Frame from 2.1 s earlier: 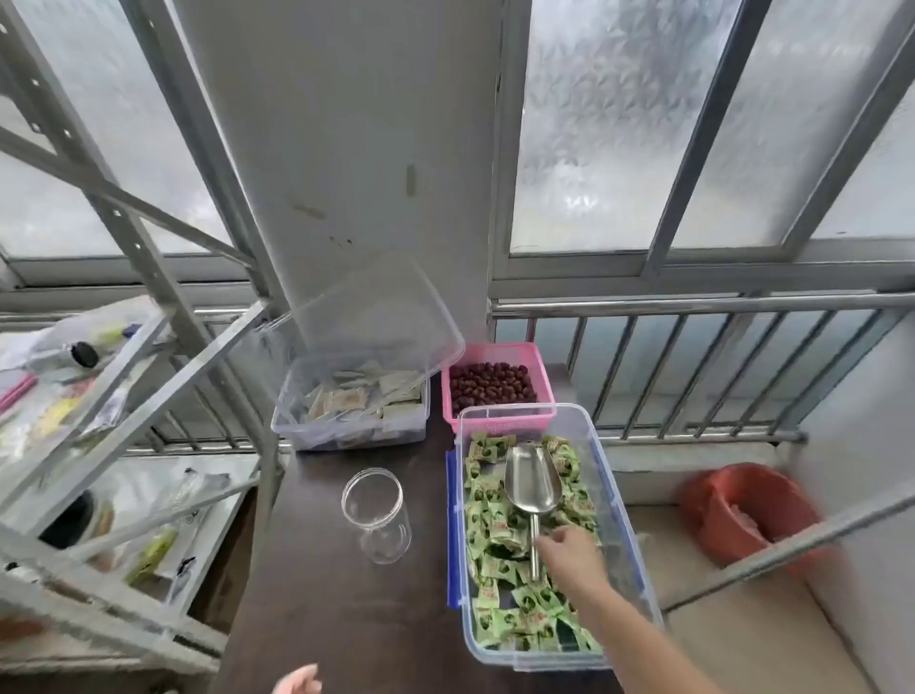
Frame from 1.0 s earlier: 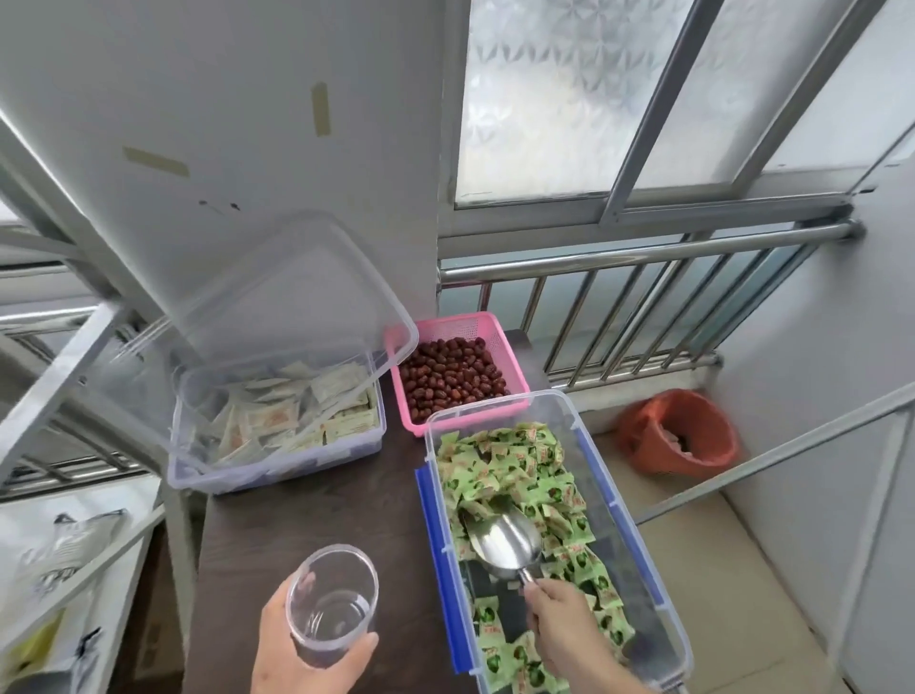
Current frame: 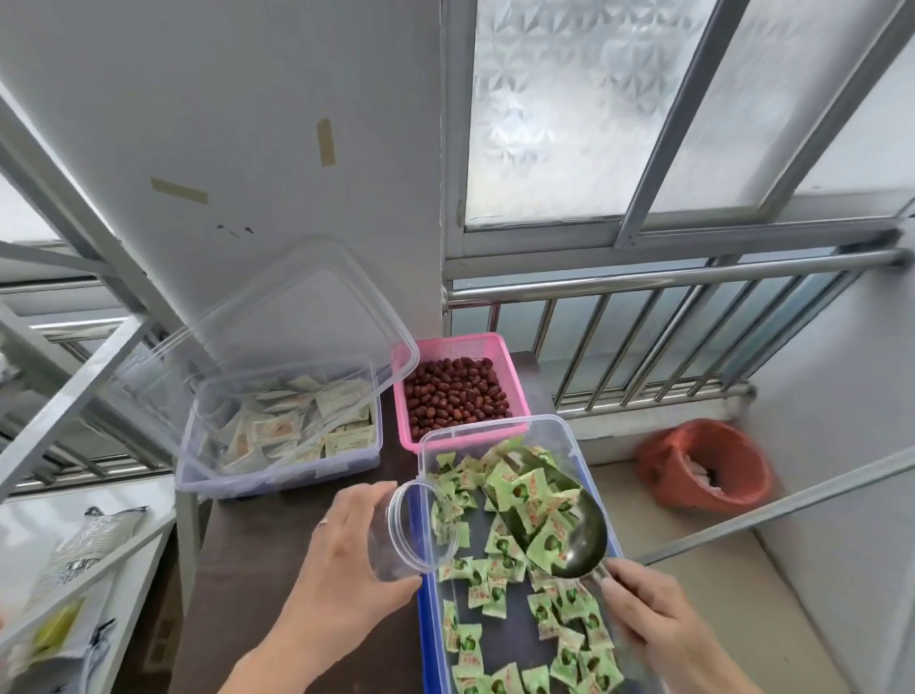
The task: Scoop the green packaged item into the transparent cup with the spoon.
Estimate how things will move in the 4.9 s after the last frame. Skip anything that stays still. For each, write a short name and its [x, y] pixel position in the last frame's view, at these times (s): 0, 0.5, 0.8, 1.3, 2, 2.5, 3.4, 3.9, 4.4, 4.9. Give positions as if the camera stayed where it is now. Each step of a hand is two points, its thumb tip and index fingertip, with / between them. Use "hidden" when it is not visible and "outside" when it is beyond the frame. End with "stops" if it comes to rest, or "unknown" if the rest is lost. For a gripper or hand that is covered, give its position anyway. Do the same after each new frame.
transparent plastic cup: [412, 531] [462, 528] [456, 532] [364, 549] [348, 593] [380, 573] [429, 553] [345, 550] [323, 582] [360, 579]
metal scoop: [562, 527] [553, 538] [573, 529] [533, 661] [501, 518] [521, 522] [540, 555] [511, 660] [466, 513] [485, 525]
bunch of green wrapped candies: [538, 507] [525, 538] [458, 536] [369, 556] [350, 603] [376, 583] [429, 550] [348, 555] [326, 588] [359, 585]
left hand: [426, 582]/[405, 489] [481, 577]/[469, 474] [471, 587]/[452, 487] [411, 606]/[356, 522] [396, 673]/[340, 561] [414, 646]/[377, 542] [454, 614]/[429, 514] [394, 610]/[338, 527] [381, 658]/[313, 552] [407, 654]/[353, 552]
right hand: [596, 585]/[585, 597] [618, 541]/[676, 584] [655, 518]/[730, 551] [578, 680]/[562, 656] [513, 560]/[510, 585] [544, 579]/[543, 605] [628, 541]/[694, 569] outside [479, 562]/[475, 582] [507, 580]/[499, 602]

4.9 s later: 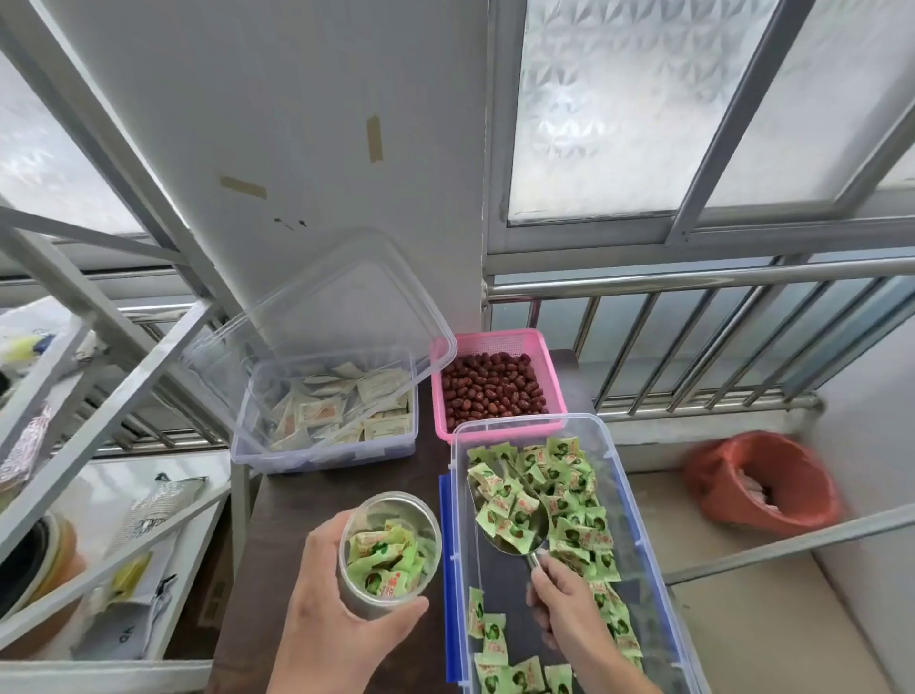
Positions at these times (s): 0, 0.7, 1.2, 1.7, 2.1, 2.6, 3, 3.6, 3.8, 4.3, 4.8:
transparent plastic cup: [389, 554] [474, 536] [448, 539] [414, 524] [427, 534] [424, 540] [413, 549] [446, 524] [467, 524] [462, 526] [414, 524]
metal scoop: [515, 518] [553, 552] [595, 534] [612, 649] [612, 641] [568, 525] [545, 515] [609, 497] [588, 519] [546, 513] [616, 554]
bunch of green wrapped candies: [387, 560] [464, 538] [445, 537] [413, 522] [427, 534] [422, 540] [413, 549] [444, 523] [464, 522] [462, 517] [412, 520]
left hand: [430, 631]/[383, 527] [491, 600]/[468, 500] [473, 613]/[437, 509] [455, 592]/[402, 500] [466, 610]/[420, 508] [464, 622]/[420, 510] [455, 631]/[408, 525] [475, 590]/[437, 492] [495, 592]/[457, 488] [499, 599]/[463, 490] [457, 592]/[404, 495]
right hand: [534, 574]/[525, 595] [645, 556]/[702, 625] [708, 567]/[738, 630] [669, 686]/outside [647, 691]/outside [585, 580]/[578, 602] [564, 564]/[555, 590] [699, 577]/[652, 567] [691, 541]/[673, 577] [642, 496]/[697, 527] [700, 604]/[721, 663]

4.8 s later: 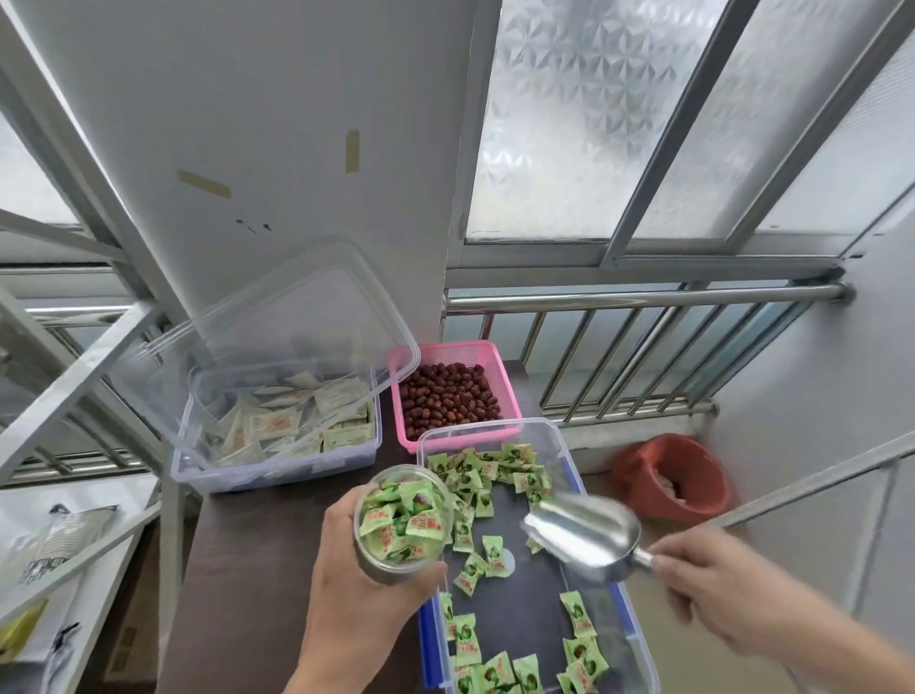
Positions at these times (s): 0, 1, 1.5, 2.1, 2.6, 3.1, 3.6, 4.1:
transparent plastic cup: [403, 525] [387, 559] [434, 526] [462, 522] [471, 525] [492, 526] [487, 520] [425, 520]
metal scoop: [588, 537] [499, 522] [586, 502] [576, 506] [595, 491] [564, 497] [599, 476] [593, 407]
bunch of green wrapped candies: [402, 521] [388, 555] [435, 522] [469, 517] [479, 516] [495, 517] [489, 511] [427, 510]
left hand: [446, 587]/[395, 496] [436, 628]/[382, 534] [461, 581]/[425, 494] [492, 583]/[453, 488] [503, 585]/[464, 490] [524, 579]/[484, 492] [518, 572]/[478, 486] [472, 583]/[420, 488]
right hand: [660, 571]/[681, 618] [528, 576]/[527, 603] [687, 570]/[635, 555] [658, 498]/[684, 537] [688, 473]/[697, 495] [617, 464]/[677, 481] [673, 448]/[714, 453] [692, 455]/[663, 471]

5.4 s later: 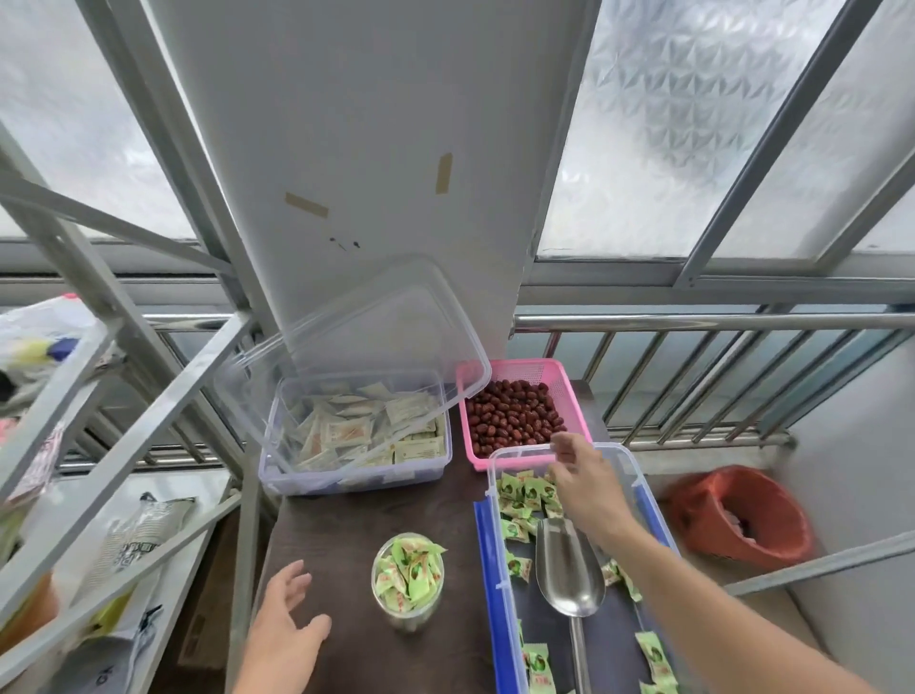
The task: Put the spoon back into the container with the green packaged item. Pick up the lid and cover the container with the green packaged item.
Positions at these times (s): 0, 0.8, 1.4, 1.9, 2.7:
clear plastic lid: [353, 368] [356, 341] [630, 291] [607, 605] [592, 596]
left hand: [320, 638]/[308, 573] [247, 476]/[210, 398] [508, 485]/[467, 499] [545, 638]/[521, 621] [545, 634]/[514, 619]
right hand: [555, 467]/[552, 443] [475, 359]/[490, 332] outside [701, 632]/[704, 583] [684, 624]/[691, 584]

